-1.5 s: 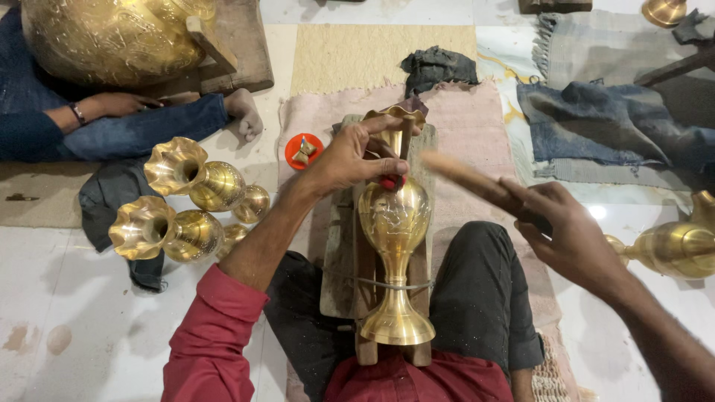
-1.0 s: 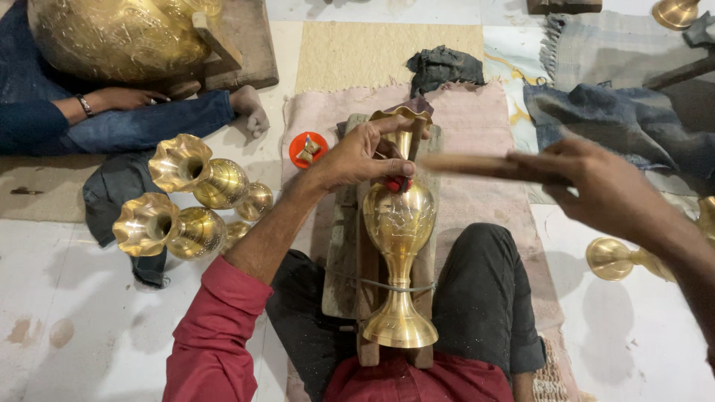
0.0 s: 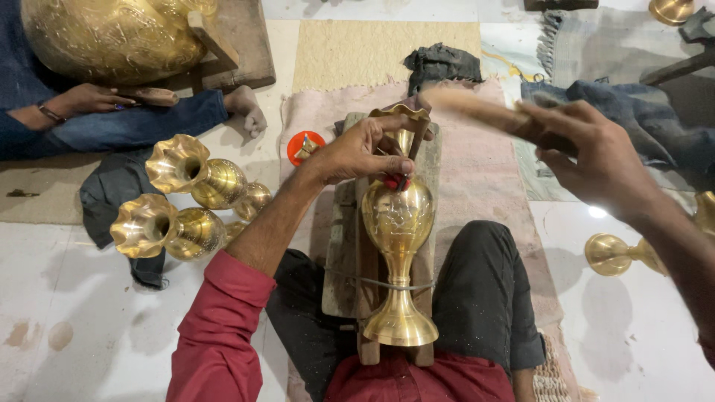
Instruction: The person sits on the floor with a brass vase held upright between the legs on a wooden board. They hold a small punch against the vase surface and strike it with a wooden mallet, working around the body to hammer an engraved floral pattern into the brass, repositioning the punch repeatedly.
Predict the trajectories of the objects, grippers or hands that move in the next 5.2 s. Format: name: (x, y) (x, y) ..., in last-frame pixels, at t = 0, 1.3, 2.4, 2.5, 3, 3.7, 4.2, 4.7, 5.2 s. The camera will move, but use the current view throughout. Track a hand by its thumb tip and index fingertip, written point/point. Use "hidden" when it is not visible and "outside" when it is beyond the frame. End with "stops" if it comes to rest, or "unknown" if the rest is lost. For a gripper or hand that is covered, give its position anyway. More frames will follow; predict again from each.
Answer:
wooden mallet stick: (505, 119) (526, 121) (488, 185) (495, 174) (527, 133) (531, 140) (481, 189) (445, 90) (433, 86)
small metal punch with red grip: (414, 146) (426, 148) (430, 148) (430, 148) (431, 150) (432, 151) (369, 130) (356, 245) (376, 256)
left hand: (413, 172)/(430, 133) (423, 174)/(438, 133) (429, 174)/(440, 126) (429, 174)/(439, 127) (427, 175)/(440, 132) (432, 173)/(450, 134) (384, 135)/(378, 97) (370, 255)/(362, 235) (390, 267)/(381, 247)
right hand: (544, 160)/(529, 112) (540, 177)/(544, 132) (518, 210)/(500, 172) (516, 212)/(506, 168) (534, 179)/(542, 132) (528, 181)/(533, 137) (488, 228)/(492, 183) (415, 94)/(412, 82) (391, 103)/(394, 98)

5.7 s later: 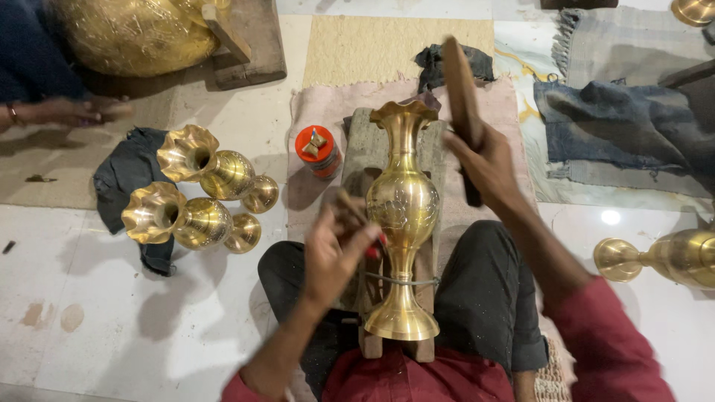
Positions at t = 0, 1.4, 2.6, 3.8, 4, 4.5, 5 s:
wooden mallet stick: (466, 121) (570, 170) (572, 152) (552, 169) (551, 176) (542, 181) (501, 199)
small metal punch with red grip: (360, 217) (442, 161) (445, 166) (449, 166) (449, 165) (443, 163) (424, 143)
left hand: (375, 231)/(366, 206) (431, 188)/(447, 142) (430, 187)/(457, 143) (431, 184)/(465, 154) (431, 185)/(463, 154) (433, 174)/(466, 151) (423, 165)/(430, 124)
right hand: (441, 132)/(445, 130) (563, 203)/(562, 148) (555, 205)/(561, 158) (567, 215)/(576, 164) (568, 213)/(576, 164) (559, 221)/(551, 179) (527, 231)/(515, 187)

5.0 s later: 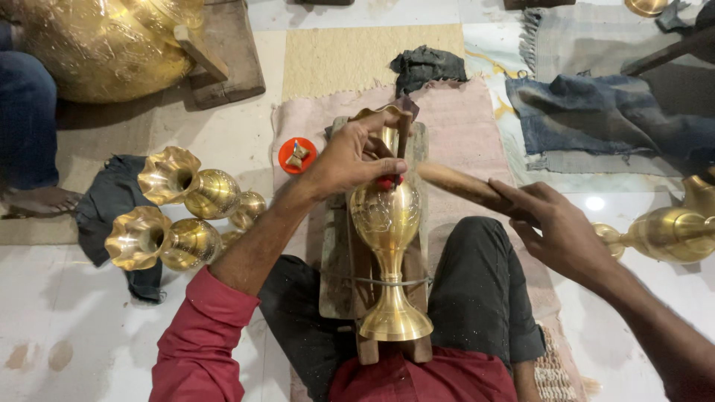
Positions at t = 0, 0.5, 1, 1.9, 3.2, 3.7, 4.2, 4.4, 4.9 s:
wooden mallet stick: (483, 193) (476, 147) (444, 64) (447, 42) (473, 71) (487, 58) (473, 111) (464, 147) (437, 96)
small metal punch with red grip: (402, 145) (375, 152) (374, 151) (377, 150) (386, 156) (388, 157) (377, 160) (361, 179) (363, 183)
left hand: (403, 166)/(407, 126) (391, 166)/(367, 132) (386, 167)/(361, 135) (392, 164)/(372, 132) (395, 171)/(378, 135) (396, 175)/(387, 139) (388, 174)/(376, 139) (376, 187)/(361, 168) (379, 190)/(357, 173)
right hand: (511, 222)/(495, 181) (516, 157)/(477, 137) (484, 78)/(442, 51) (493, 81)/(463, 47) (507, 93)/(474, 51) (513, 104)/(495, 76) (515, 123)/(477, 106) (518, 159)/(473, 133) (493, 116)/(444, 79)

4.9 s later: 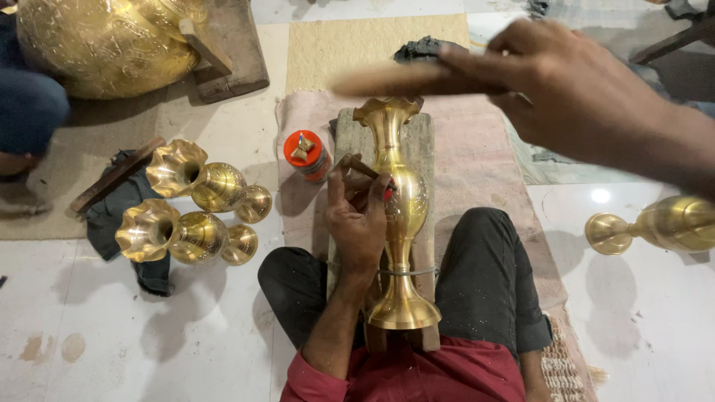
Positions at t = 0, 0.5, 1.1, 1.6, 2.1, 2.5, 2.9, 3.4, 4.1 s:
wooden mallet stick: (441, 79) (441, 84) (451, 89) (451, 87) (443, 89) (460, 94) (486, 94) (485, 172) (431, 181)
small metal punch with red grip: (366, 171) (370, 171) (372, 172) (374, 170) (377, 171) (379, 171) (378, 169) (351, 172) (339, 140)
left hand: (383, 177)/(361, 161) (383, 181)/(361, 158) (387, 181)/(365, 155) (388, 182)/(370, 158) (388, 182)/(372, 161) (390, 185)/(373, 154) (392, 183)/(378, 151) (364, 183)/(349, 153) (353, 140)/(341, 124)
right hand: (498, 99)/(448, 61) (470, 81)/(416, 64) (489, 81)/(425, 67) (490, 83)/(434, 67) (500, 98)/(452, 65) (505, 104)/(456, 68) (524, 98)/(470, 76) (519, 190)/(492, 159) (410, 198)/(406, 177)

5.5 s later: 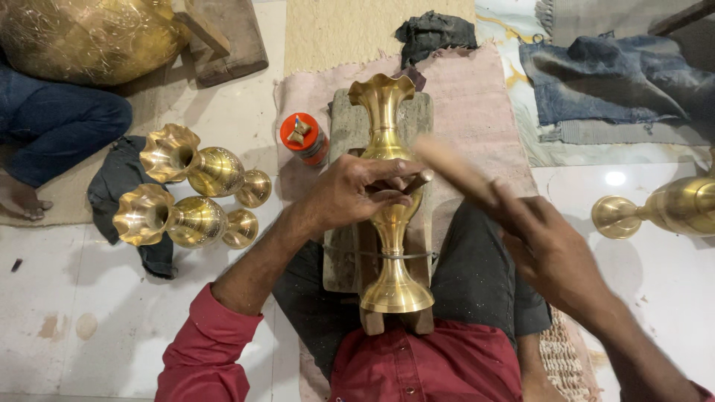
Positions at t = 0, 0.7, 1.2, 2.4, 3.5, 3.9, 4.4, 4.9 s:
wooden mallet stick: (483, 190) (502, 181) (508, 177) (482, 202) (551, 195) (514, 191) (469, 191) (471, 153)
small metal punch with red grip: (412, 186) (419, 184) (422, 182) (425, 186) (436, 185) (436, 185) (380, 153) (392, 166)
left hand: (408, 206)/(424, 167) (411, 199)/(428, 162) (415, 198)/(435, 166) (417, 204)/(443, 164) (424, 200)/(456, 167) (421, 191)/(456, 166) (389, 167)/(382, 130) (403, 178)/(385, 139)
right hand: (501, 241)/(496, 187) (531, 217)/(527, 170) (527, 219)/(533, 169) (503, 237)/(497, 192) (527, 229)/(559, 185) (530, 237)/(541, 194) (490, 233)/(492, 184) (506, 186)/(510, 158)

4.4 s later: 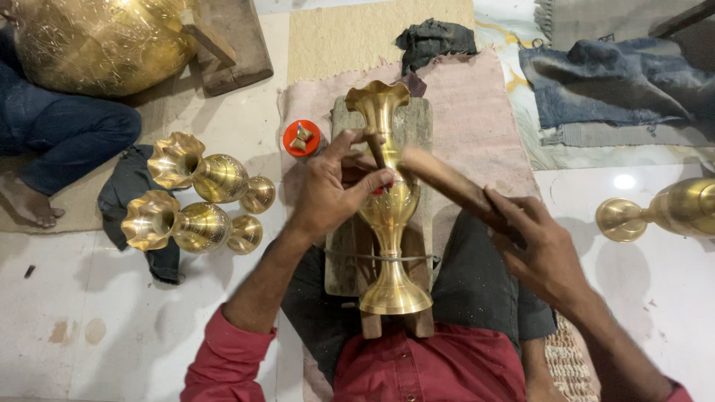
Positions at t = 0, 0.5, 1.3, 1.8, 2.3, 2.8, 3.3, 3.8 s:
wooden mallet stick: (467, 195) (469, 158) (426, 110) (424, 120) (420, 122) (428, 109) (435, 108) (442, 114)
small metal punch with red grip: (378, 159) (390, 172) (391, 164) (393, 163) (396, 164) (400, 160) (403, 160) (406, 158)
left hand: (387, 173)/(380, 137) (401, 183)/(382, 146) (395, 183)/(386, 147) (397, 180)/(387, 145) (404, 177)/(395, 145) (407, 180)/(395, 144) (408, 181)/(399, 146) (412, 178)/(407, 136)
right hand: (489, 237)/(489, 189) (504, 190)/(508, 162) (476, 110)/(468, 93) (474, 111)/(470, 108) (471, 121)/(470, 116) (466, 128)/(467, 123) (462, 135)/(465, 127) (467, 137)/(475, 129)

